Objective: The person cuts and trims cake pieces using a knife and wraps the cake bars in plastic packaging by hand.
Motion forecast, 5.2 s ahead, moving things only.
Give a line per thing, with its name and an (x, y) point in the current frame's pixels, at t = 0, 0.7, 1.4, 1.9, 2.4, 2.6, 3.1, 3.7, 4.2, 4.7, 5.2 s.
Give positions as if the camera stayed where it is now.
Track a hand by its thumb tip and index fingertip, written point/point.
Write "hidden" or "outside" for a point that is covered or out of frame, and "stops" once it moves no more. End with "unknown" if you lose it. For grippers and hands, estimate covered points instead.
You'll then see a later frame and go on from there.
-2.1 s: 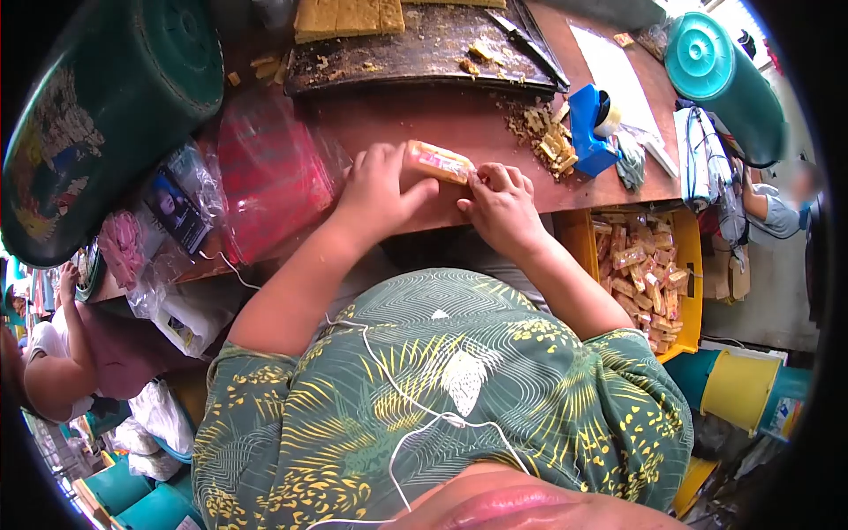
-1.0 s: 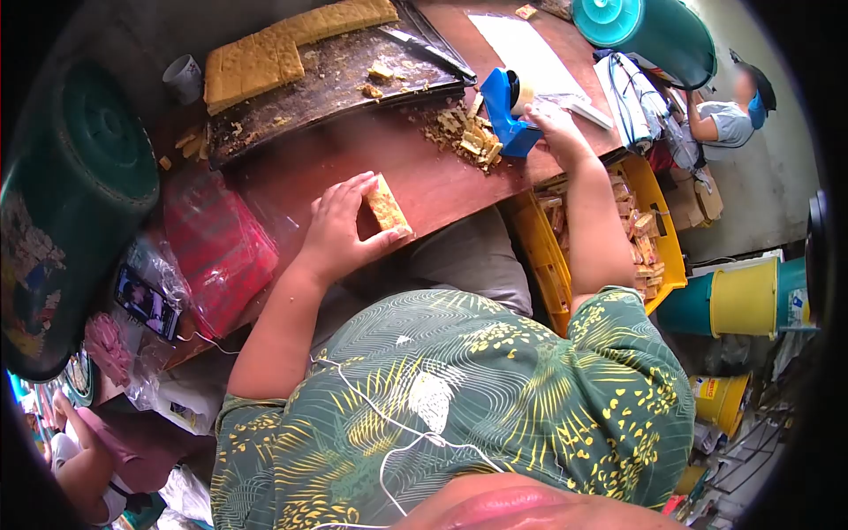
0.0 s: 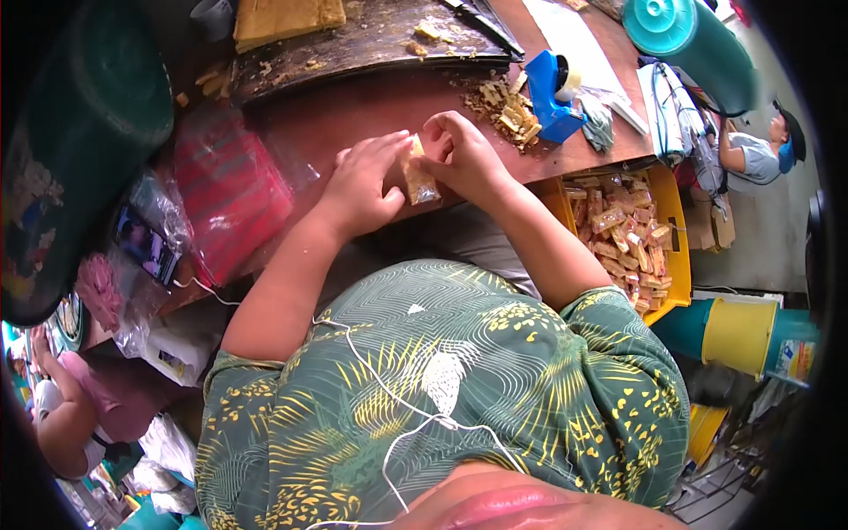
wrapped cake bar: (419, 172) (436, 184) (423, 184) (496, 178) hidden hidden hidden hidden hidden hidden hidden
smooth yellow cake bar: (269, 19) (269, 19) (269, 19) (269, 19) (269, 19) (269, 19) (269, 19) (263, 27) (257, 11) (247, 34) (254, 63)
left hand: (403, 190)/(407, 140) (409, 194)/(404, 171) (413, 190)/(403, 171) (408, 197)/(408, 186) (325, 82)/(318, 82) (327, 88)/(321, 92) (324, 92)/(309, 67) (328, 97)/(310, 73) (329, 99)/(314, 76) stops
right hand: (419, 164)/(428, 131) (570, 106)/(575, 117) (408, 178)/(441, 178) (509, 198)/(513, 172) (504, 118)/(521, 115) (406, 84)/(425, 77) (271, 41)/(257, 17) (263, 39)/(248, 15) (268, 15)/(250, 9) (262, 35)/(251, 16) (285, 32)/(267, 15)

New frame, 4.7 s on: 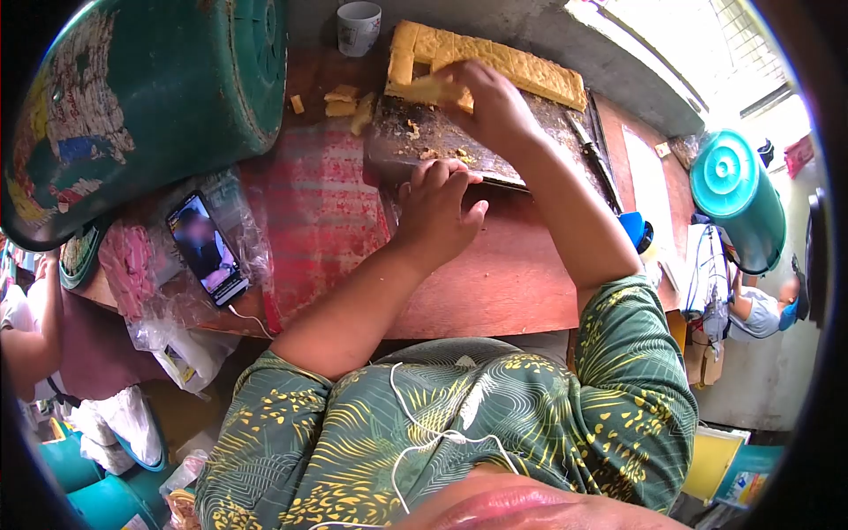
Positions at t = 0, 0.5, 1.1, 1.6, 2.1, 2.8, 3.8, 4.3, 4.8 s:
smooth yellow cake bar: (424, 90) (422, 130) stops
rough yellow cake bar: hidden hidden (464, 89) (480, 94) (481, 93) (480, 113) (482, 163) (480, 172) (485, 176)
yellow cake bar: hidden hidden (481, 92) (506, 96) (518, 99) (523, 106) stops
left hand: (479, 207)/(474, 179) (479, 206)/(475, 181) (478, 206)/(473, 181) (480, 206)/(475, 182) (479, 206)/(474, 183) (479, 206)/(474, 182) (485, 197)/(472, 147) (487, 196)/(467, 156) (492, 203)/(470, 161)
right hand: (442, 104)/(441, 76) (445, 101)/(438, 73) (461, 109)/(469, 70) (505, 119)/(510, 80) (525, 107)/(532, 83) (488, 134)/(480, 95) (486, 185)/(480, 143) (493, 191)/(479, 151) (490, 199)/(482, 154)

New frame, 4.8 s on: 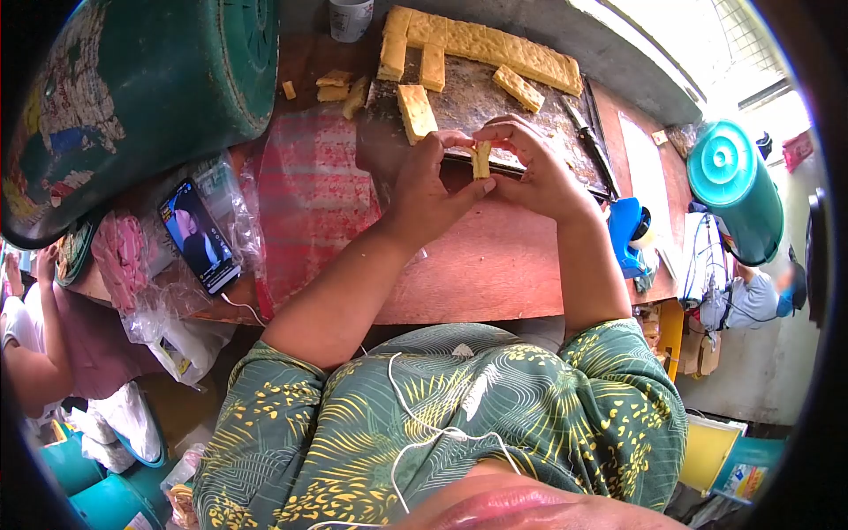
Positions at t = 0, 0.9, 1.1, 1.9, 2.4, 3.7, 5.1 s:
rough yellow cake bar: (481, 159) (486, 160) (487, 161) (483, 161) (484, 162) (500, 152) (502, 126)
yellow cake bar: (518, 87) (518, 87) (518, 87) (518, 87) (518, 87) (518, 87) (474, 143)
left hand: (488, 185)/(465, 143) (493, 185)/(472, 147) (489, 186)/(470, 145) (480, 174)/(466, 135) (474, 174)/(463, 134) (474, 174)/(469, 137) (470, 157)/(448, 122)
right hand: (486, 181)/(476, 136) (490, 172)/(477, 124) (490, 174)/(479, 123) (486, 182)/(477, 129) (492, 177)/(475, 134) (515, 160)/(495, 130) (478, 168)/(490, 152)

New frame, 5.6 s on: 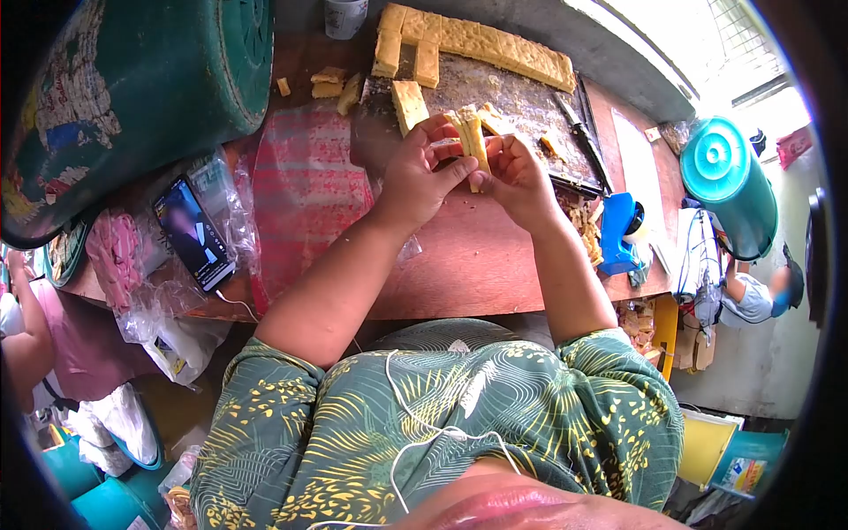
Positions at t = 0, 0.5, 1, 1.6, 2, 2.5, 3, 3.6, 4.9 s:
yellow cake bar: (474, 146) (484, 147) (484, 151) (561, 224) (590, 262) (595, 265) (523, 292) (587, 256) (575, 253)
left hand: (474, 162)/(449, 118) (479, 174)/(459, 119) (480, 172)/(459, 124) (478, 187)/(470, 177) (477, 240)/(450, 183) (497, 179)/(477, 179) (356, 203)/(334, 187) (348, 206)/(323, 201) (504, 314)/(508, 282)
right hand: (468, 174)/(481, 151) (472, 181)/(488, 160) (469, 182)/(486, 166) (544, 239)/(560, 232) (575, 272)/(588, 269) (580, 273)/(591, 269) (512, 312)/(520, 288) (575, 266)/(585, 258) (560, 263)/(575, 255)

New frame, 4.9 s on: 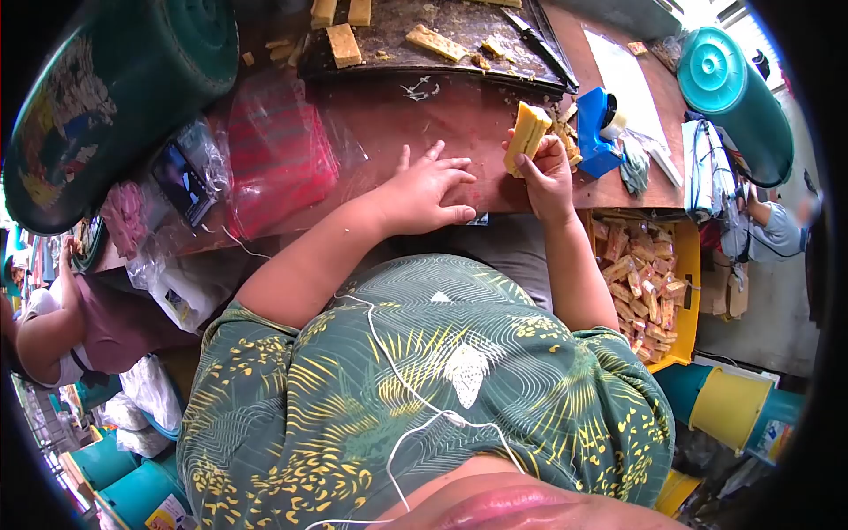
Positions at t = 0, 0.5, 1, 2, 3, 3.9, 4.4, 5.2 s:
yellow cake bar: (527, 139) (433, 147) (435, 147) (436, 148) (443, 163) (446, 169) stops
clear plastic wrapper: (437, 148) (438, 160) (438, 160) (438, 160) (450, 139) (448, 165) (442, 168) (441, 170)
left hand: (460, 214)/(463, 181) (410, 196)/(392, 139) (411, 195)/(392, 145) (410, 197)/(392, 151) (442, 141)/(450, 116) (407, 161)/(412, 155) (402, 166)/(395, 160) (402, 169)/(398, 158)
right hand: (517, 155)/(533, 145) (447, 165)/(455, 136) (442, 164)/(456, 141) (446, 168)/(449, 133) (472, 156)/(477, 147) (490, 159)/(484, 156) (481, 173)/(487, 168) (486, 177)/(481, 175)

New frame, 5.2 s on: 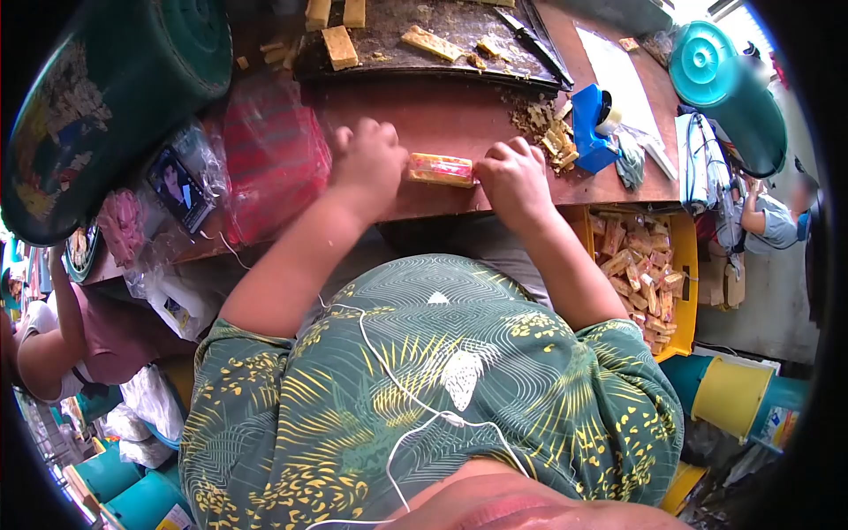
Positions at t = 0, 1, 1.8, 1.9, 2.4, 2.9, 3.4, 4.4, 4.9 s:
yellow cake bar: (440, 170) (463, 171) (465, 173) (465, 174) (465, 176) (475, 179) (480, 178) (586, 196) hidden
clear plastic wrapper: (441, 170) (461, 172) (463, 174) (463, 174) (463, 176) (473, 180) (479, 179) (586, 197) hidden
left hand: (402, 170)/(398, 159) (463, 196)/(458, 137) (463, 194)/(461, 144) (462, 194)/(462, 145) (446, 178)/(459, 146) (451, 184)/(452, 162) (455, 192)/(455, 170) (413, 159)/(409, 139) (303, 120)/(287, 119)
right hand: (486, 176)/(481, 174) (512, 166)/(513, 151) (595, 165)/(597, 174) (543, 172)/(545, 175) (468, 166)/(484, 141) (615, 131)/(608, 132) (598, 164)/(595, 173) (583, 221)/(593, 188) (590, 79)/(610, 103)

